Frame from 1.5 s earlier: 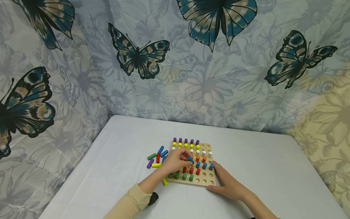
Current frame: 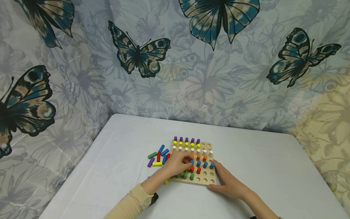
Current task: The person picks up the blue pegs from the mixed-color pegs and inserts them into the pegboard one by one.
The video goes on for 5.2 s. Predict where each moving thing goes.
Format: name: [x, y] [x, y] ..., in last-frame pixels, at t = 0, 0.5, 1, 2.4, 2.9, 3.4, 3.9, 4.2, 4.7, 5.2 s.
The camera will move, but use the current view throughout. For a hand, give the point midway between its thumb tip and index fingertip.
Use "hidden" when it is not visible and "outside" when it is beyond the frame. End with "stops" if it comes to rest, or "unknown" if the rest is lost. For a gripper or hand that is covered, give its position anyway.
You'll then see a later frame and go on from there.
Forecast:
blue peg: [161, 148] [161, 148] hidden [161, 148] [162, 147] [163, 147] [164, 146] [168, 145] [175, 147] [181, 152]
left hand: [198, 164] [192, 157] [181, 151] [167, 149] [169, 148] [169, 148] [170, 146] [173, 144] [180, 147] [187, 152]

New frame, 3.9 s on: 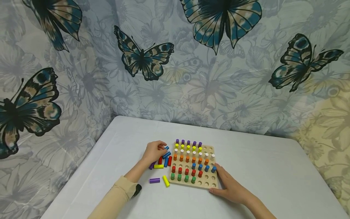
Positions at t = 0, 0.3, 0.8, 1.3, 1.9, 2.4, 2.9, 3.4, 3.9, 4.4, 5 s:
blue peg: [166, 148] [170, 147] [177, 150] [183, 155] [189, 161] [189, 163] [188, 162] [188, 163] stops
left hand: [172, 148] [175, 147] [182, 150] [189, 155] [195, 162] [196, 165] [195, 163] [194, 165] [193, 165] [192, 162] [178, 153]

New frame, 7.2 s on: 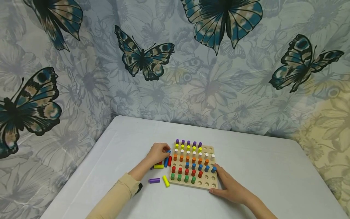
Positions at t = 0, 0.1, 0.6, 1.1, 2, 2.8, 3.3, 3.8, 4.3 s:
blue peg: [168, 153] [169, 151] [169, 149] [173, 152] [183, 159] [181, 162] stops
left hand: [175, 152] [175, 151] [175, 150] [180, 152] [189, 159] [188, 164] [187, 164] [186, 161] [181, 156]

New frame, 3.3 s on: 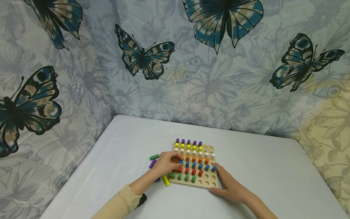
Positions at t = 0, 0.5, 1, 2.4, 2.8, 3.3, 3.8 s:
left hand: [187, 164] [187, 160] [181, 155] [172, 160] stops

